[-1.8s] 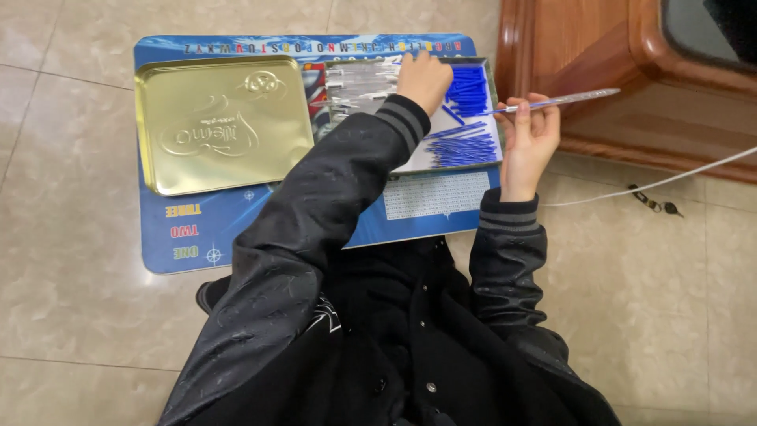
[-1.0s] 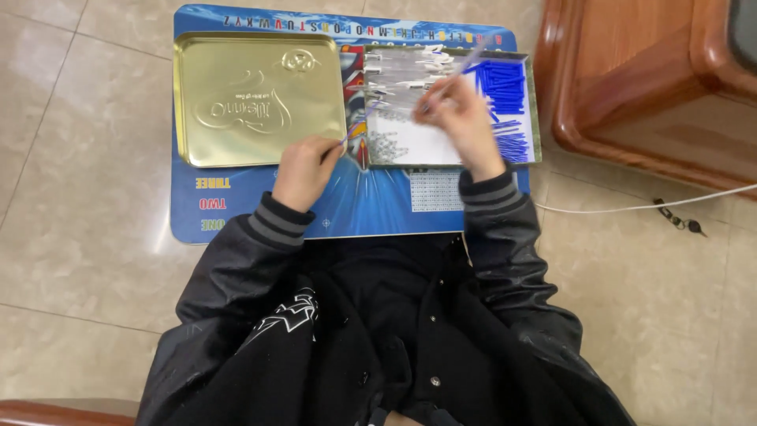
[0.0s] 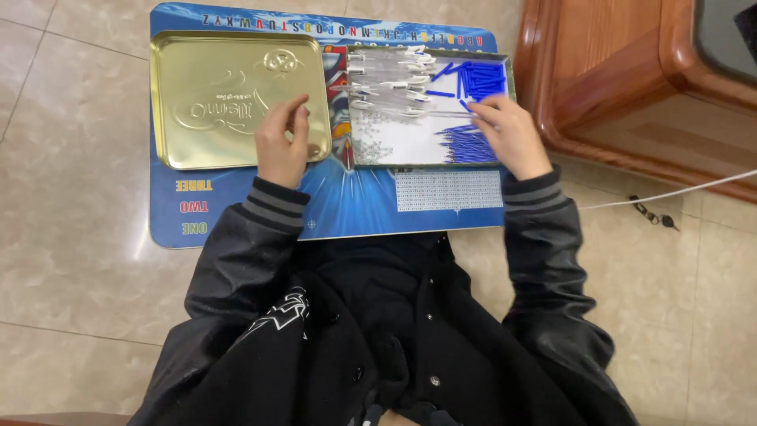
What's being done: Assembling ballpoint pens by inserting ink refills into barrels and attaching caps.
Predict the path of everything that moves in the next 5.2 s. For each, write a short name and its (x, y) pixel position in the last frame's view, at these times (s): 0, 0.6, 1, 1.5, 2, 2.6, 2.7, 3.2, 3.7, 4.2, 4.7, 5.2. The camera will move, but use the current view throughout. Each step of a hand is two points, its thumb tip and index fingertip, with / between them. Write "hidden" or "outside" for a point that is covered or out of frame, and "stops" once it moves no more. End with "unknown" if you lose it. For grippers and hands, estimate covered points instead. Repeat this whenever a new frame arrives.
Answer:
left hand: (303, 109)/(307, 96) (318, 124)/(323, 110) (321, 129)/(326, 113) (314, 121)/(306, 86) (348, 149)/(367, 116) (361, 175)/(375, 100) (394, 202)/(403, 145) (363, 171)/(375, 162) (363, 167)/(377, 160) (364, 164)/(378, 158) (365, 165)/(376, 156) (395, 129)/(400, 104)
right hand: (476, 119)/(470, 108) (407, 72)/(410, 68) (410, 78)/(412, 78) (475, 90)/(478, 47) (413, 205)/(416, 100) (380, 216)/(372, 155) (408, 186)/(401, 127) (514, 116)/(479, 131) (582, 104)/(530, 123) (435, 92)/(432, 82) (415, 79)/(419, 76) (407, 114)/(404, 103)

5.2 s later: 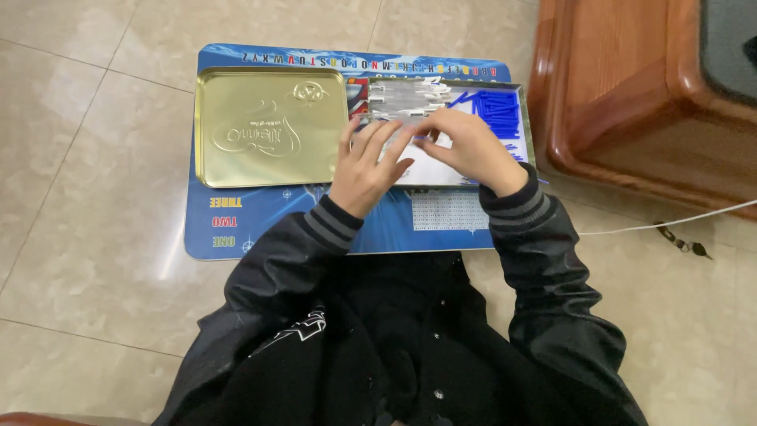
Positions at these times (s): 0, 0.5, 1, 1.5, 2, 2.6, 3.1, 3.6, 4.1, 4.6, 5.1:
clear pen barrel with white clip: (402, 133) (350, 134) (357, 147) (360, 149) (363, 156) (367, 160) (365, 159) stops
left hand: (409, 153)/(413, 130) (361, 138)/(358, 127) (374, 147)/(369, 135) (374, 150)/(371, 137) (380, 155)/(379, 144) (385, 158)/(380, 151) stops
right hand: (420, 139)/(417, 130) (426, 158)/(423, 156) (394, 169)/(396, 165) (399, 173)/(398, 168) (398, 165)/(393, 157) (401, 152)/(399, 144) (396, 153)/(392, 146) (390, 150)/(384, 145) (457, 110)/(458, 112) (484, 146)/(482, 146) (470, 160)/(473, 157)

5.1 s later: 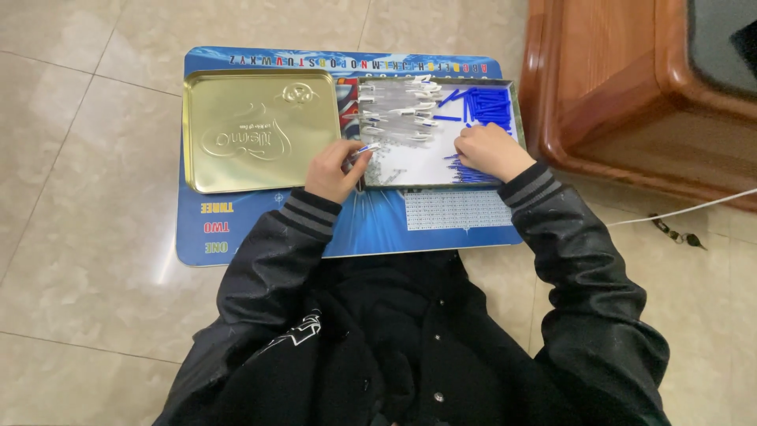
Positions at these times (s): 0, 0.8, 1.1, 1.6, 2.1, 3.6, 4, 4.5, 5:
clear pen barrel with white clip: (356, 154) (359, 151) (354, 150) (353, 157) (343, 163) (352, 173) (362, 174) (367, 183) (367, 181)
thin blue ink refill: hidden (463, 123) (435, 148) (408, 126) (387, 138) hidden hidden hidden hidden
left hand: (373, 155)/(365, 149) (371, 153)/(372, 141) (364, 152)/(376, 136) (372, 152)/(371, 145) (370, 153)/(368, 143) (383, 165)/(386, 158) (391, 168)/(390, 159) stops
right hand: (462, 157)/(465, 154) (461, 130)/(457, 112) (434, 134)/(433, 122) (385, 141)/(386, 132) (371, 149)/(369, 141) (405, 152)/(410, 142) (404, 157)/(413, 149) (410, 159)/(419, 157) (409, 164)/(420, 160)

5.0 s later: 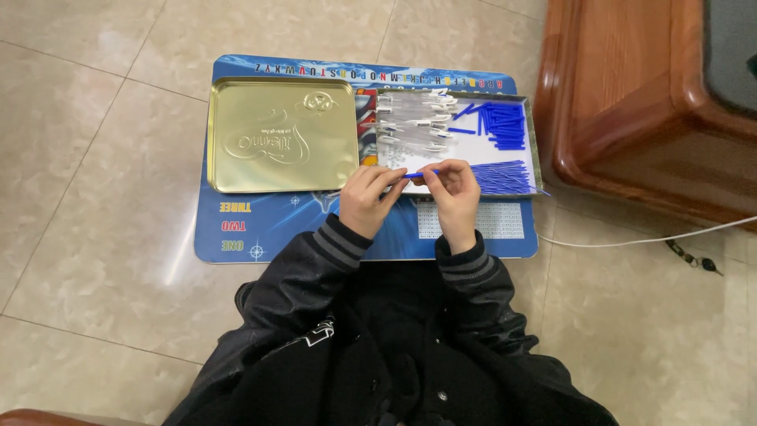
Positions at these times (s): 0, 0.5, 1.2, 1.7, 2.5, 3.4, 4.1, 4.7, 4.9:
clear pen barrel with white clip: (383, 186) (387, 187) (387, 181) (381, 177) (217, 92) (221, 116) stops
blue plastic pen plunger: (420, 175) (419, 176) (411, 169) (396, 169) hidden (222, 103) stops
clear pen barrel with white clip: hidden hidden hidden hidden hidden hidden (398, 124) (378, 130) (383, 139)
left hand: (404, 178)/(406, 170) (407, 179)/(409, 172) (399, 174)/(403, 164) (396, 174)/(397, 160) (226, 84)/(220, 94) (271, 86)/(272, 84) (386, 131)/(386, 124) (383, 135)/(383, 124) (389, 143)/(388, 132)
right hand: (425, 172)/(436, 169) (420, 173)/(426, 169) (410, 179)/(413, 156) (426, 174)/(431, 141) (484, 148)/(504, 119) (474, 134)/(473, 132) (417, 127)/(415, 120) (418, 156)/(416, 145) (409, 176)/(406, 169)

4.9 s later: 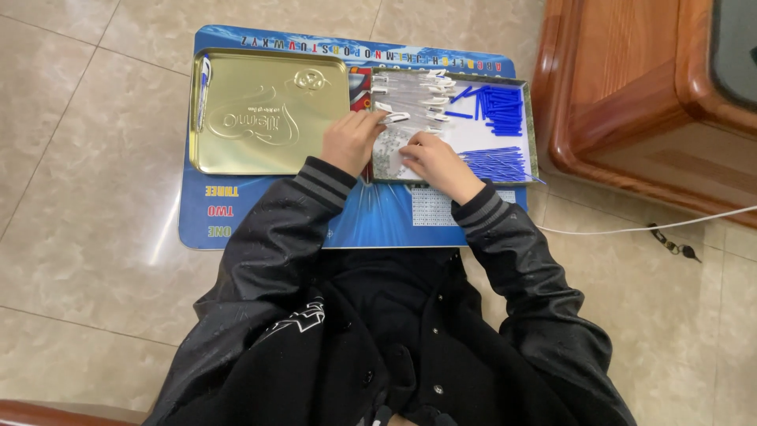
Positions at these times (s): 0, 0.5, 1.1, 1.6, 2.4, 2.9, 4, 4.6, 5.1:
clear pen barrel with white clip: (378, 122) (381, 128) (387, 135) (383, 137) (383, 137) (379, 139) (379, 145) stops
small metal pen spring: hidden hidden (420, 125) (407, 127) (403, 128) hidden hidden hidden hidden
thin blue ink refill: hidden hidden hidden hidden hidden hidden (425, 144) (429, 134) (436, 124)
left hand: (385, 126)/(384, 114) (388, 131)/(390, 120) (396, 135)/(405, 122) (396, 136)/(404, 125) (400, 136)/(403, 126) (398, 133)/(402, 124) (397, 138)/(406, 132) (405, 149)/(407, 144) (403, 144)/(408, 138)
right hand: (405, 161)/(402, 153) (412, 153)/(408, 146) (421, 129)/(420, 114) (408, 133)/(410, 120) (401, 133)/(407, 118) (492, 140)/(495, 143) (426, 147)/(418, 138) (448, 125)/(438, 123) (448, 116)/(437, 109)

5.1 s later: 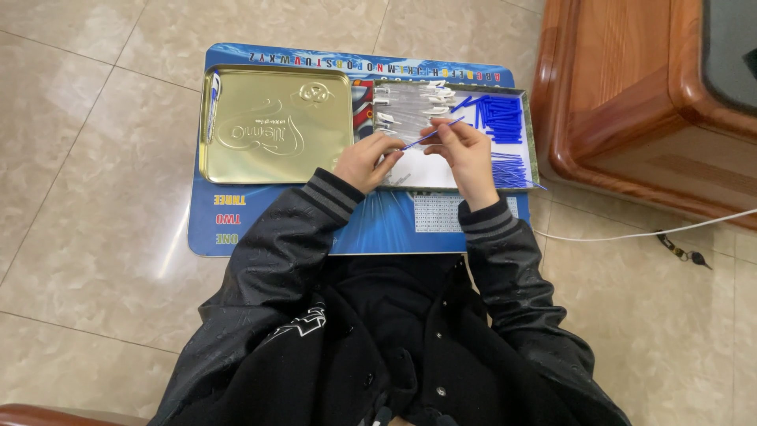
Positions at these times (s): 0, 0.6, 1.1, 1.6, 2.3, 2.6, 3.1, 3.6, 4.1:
clear pen barrel with white clip: (381, 155) (377, 151) (375, 141) (361, 136) (360, 136) (360, 137) (365, 144) stops
thin blue ink refill: (434, 133) (428, 132) (389, 133) hidden hidden hidden hidden hidden hidden
blue plastic pen plunger: hidden hidden hidden hidden hidden (516, 102) (456, 123) (415, 142) (410, 142)
left hand: (402, 152)/(407, 146) (398, 145)/(400, 139) (395, 142)/(398, 132) (385, 132)/(388, 124) (387, 136)/(389, 130) (388, 136)/(389, 130) (396, 141)/(401, 135) stops
right hand: (445, 124)/(435, 118) (435, 125)/(428, 120) (407, 139)/(406, 125) (434, 128)/(433, 126) (508, 126)/(510, 120) (508, 121)/(510, 117) (458, 131)/(455, 119) (413, 145)/(414, 135) (417, 143)/(412, 131)

